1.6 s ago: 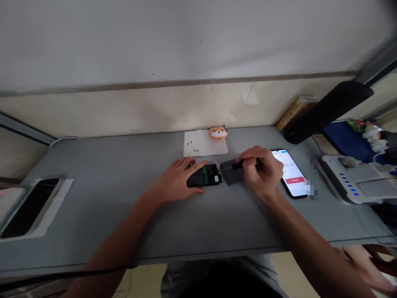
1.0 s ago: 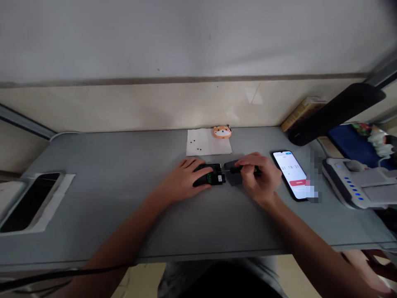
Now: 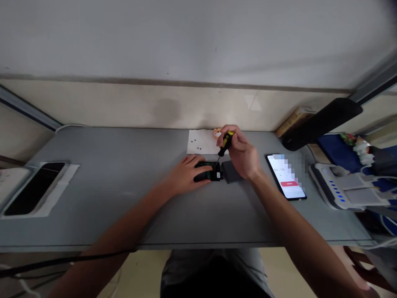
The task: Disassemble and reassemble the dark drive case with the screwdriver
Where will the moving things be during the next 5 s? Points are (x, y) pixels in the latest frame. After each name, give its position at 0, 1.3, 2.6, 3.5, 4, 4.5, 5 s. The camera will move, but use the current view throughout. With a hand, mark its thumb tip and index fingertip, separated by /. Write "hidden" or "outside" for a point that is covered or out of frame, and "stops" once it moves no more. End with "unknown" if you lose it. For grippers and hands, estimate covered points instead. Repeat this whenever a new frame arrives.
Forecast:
black and yellow screwdriver: (224, 147) (232, 147) stops
right hand: (232, 130)/(224, 134) (243, 130)/(238, 142) (246, 125)/(236, 139) (242, 129)/(230, 147) stops

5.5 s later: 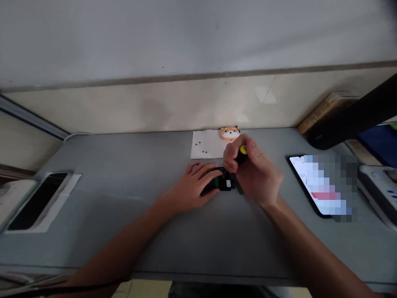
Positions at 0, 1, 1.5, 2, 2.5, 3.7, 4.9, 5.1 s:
black and yellow screwdriver: (241, 156) (247, 156) (243, 161) (248, 158) (235, 171) (289, 148) (257, 162) (253, 161)
green circuit board: (223, 179) (223, 179) (223, 179) (223, 179) (223, 179) (223, 179) (224, 184) (237, 216)
dark gray drive case lid: (239, 185) (239, 185) (239, 185) (239, 185) (239, 185) (239, 185) (248, 177) (244, 173)
left hand: (219, 188)/(223, 175) (219, 187)/(221, 178) (220, 186)/(222, 172) (219, 186)/(223, 173) (190, 168)/(200, 162) (230, 146)/(222, 152) (231, 196)/(235, 177) (244, 230)/(245, 207)
right hand: (252, 132)/(237, 158) (265, 131)/(245, 158) (255, 139)/(239, 164) (257, 135)/(244, 161) (232, 158)/(237, 181) (303, 134)/(302, 146) (246, 172)/(243, 166) (241, 168)/(239, 161)

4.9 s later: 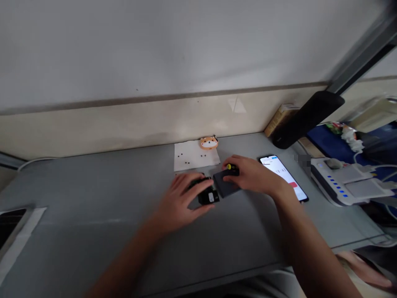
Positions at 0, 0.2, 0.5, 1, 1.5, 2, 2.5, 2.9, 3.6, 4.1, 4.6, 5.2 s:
black and yellow screwdriver: (233, 168) (230, 167) (225, 167) (226, 168) (223, 168) (222, 164) (225, 165) (222, 167) (224, 164) (225, 165) (227, 163) (226, 163)
green circuit board: (207, 193) (222, 220) (219, 213) (215, 211) stops
dark gray drive case lid: (227, 183) (223, 179) (219, 176) (221, 178) (220, 180) (218, 182) (219, 182) (217, 182) (215, 178) (218, 178) (219, 180) (220, 183)
left hand: (213, 203)/(214, 185) (228, 232)/(227, 211) (219, 221)/(218, 200) (180, 177)/(182, 182) (180, 177)/(180, 184) (180, 177)/(180, 182) (181, 175)/(181, 181) (180, 175)/(181, 181) (179, 175)/(180, 181) (179, 176)/(180, 182) (179, 176)/(181, 180) (179, 175)/(182, 178)
right hand: (225, 178)/(223, 173) (221, 175)/(219, 168) (216, 172)/(216, 168) (216, 173)/(216, 170) (213, 173)/(213, 170) (214, 165)/(212, 167) (215, 167)/(214, 169) (216, 168)/(212, 169) (216, 163)/(215, 165) (218, 164)/(216, 165) stops

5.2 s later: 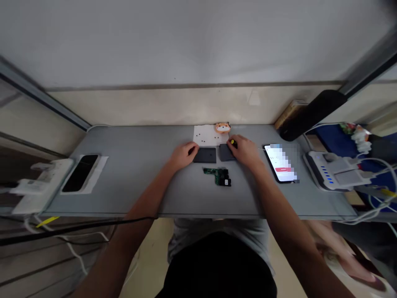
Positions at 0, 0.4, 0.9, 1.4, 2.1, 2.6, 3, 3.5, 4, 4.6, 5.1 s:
black and yellow screwdriver: (234, 143) (235, 144) (236, 145) (233, 146) (233, 146) (230, 178) (230, 187) (224, 150) (220, 157) stops
green circuit board: (220, 175) (220, 175) (220, 175) (220, 175) (220, 175) (216, 174) (214, 176) (214, 144) (208, 151) stops
left hand: (197, 147)/(198, 151) (193, 144)/(196, 145) (194, 144)/(196, 147) (197, 146)/(198, 149) (197, 146)/(196, 153) (192, 140)/(194, 147) (188, 141)/(183, 150) (190, 153)/(192, 155) (191, 150)/(194, 151) stops
right hand: (229, 142)/(227, 144) (230, 143)/(228, 144) (229, 143)/(228, 145) (228, 143)/(226, 146) (227, 144)/(226, 146) (220, 176)/(220, 169) (217, 184)/(217, 175) (212, 150)/(217, 146) (212, 159)/(212, 153) (210, 161)/(211, 154) (212, 163)/(211, 155)

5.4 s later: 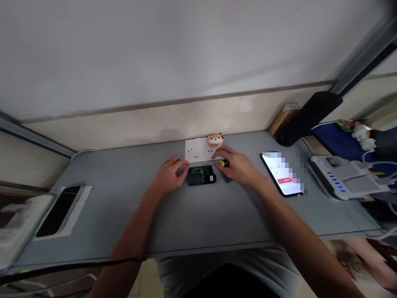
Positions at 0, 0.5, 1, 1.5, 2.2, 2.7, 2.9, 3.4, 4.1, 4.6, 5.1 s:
black and yellow screwdriver: (225, 164) (240, 151) (229, 149) (237, 148) (234, 150) (232, 152) (226, 157) (227, 158) (229, 158) (225, 162) (223, 165)
left hand: (187, 168)/(190, 167) (205, 181)/(209, 166) (208, 182)/(210, 169) (209, 182)/(209, 169) (208, 182)/(208, 172) (202, 173)/(202, 168) (201, 170)/(201, 169) (201, 168)/(203, 171) (212, 186)/(207, 160) (210, 183)/(209, 161) (210, 183)/(210, 162)
right hand: (216, 163)/(211, 159) (249, 131)/(233, 146) (230, 139)/(226, 149) (248, 130)/(236, 145) (245, 132)/(233, 148) (241, 133)/(230, 150) (234, 137)/(225, 155) (235, 139)/(227, 156) (235, 144)/(230, 159) (222, 154)/(222, 165) (221, 155)/(222, 167)

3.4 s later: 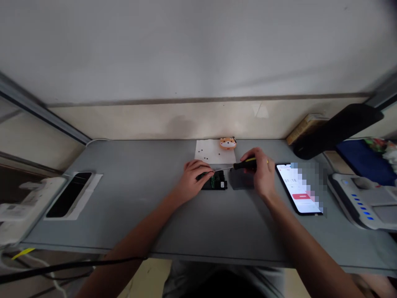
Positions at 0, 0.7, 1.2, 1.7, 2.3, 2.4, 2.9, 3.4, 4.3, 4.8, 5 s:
black and yellow screwdriver: (243, 164) (246, 165) (240, 169) (237, 171) (238, 171) (241, 170) (268, 161) (250, 169) (246, 170) (245, 175) (247, 176)
left hand: (212, 171)/(213, 174) (221, 191)/(218, 164) (219, 188)/(220, 165) (219, 187)/(220, 165) (218, 186)/(220, 173) (217, 185)/(220, 173) (203, 170)/(205, 165) (200, 175)/(203, 175) (217, 179)/(218, 180) stops
right hand: (255, 145)/(243, 162) (255, 151)/(246, 165) (239, 160)/(236, 171) (237, 160)/(235, 173) (240, 162)/(235, 173) (247, 159)/(239, 171) (291, 143)/(269, 156) (266, 151)/(251, 166) (259, 156)/(245, 169) (257, 163)/(243, 173) (263, 164)/(246, 173)

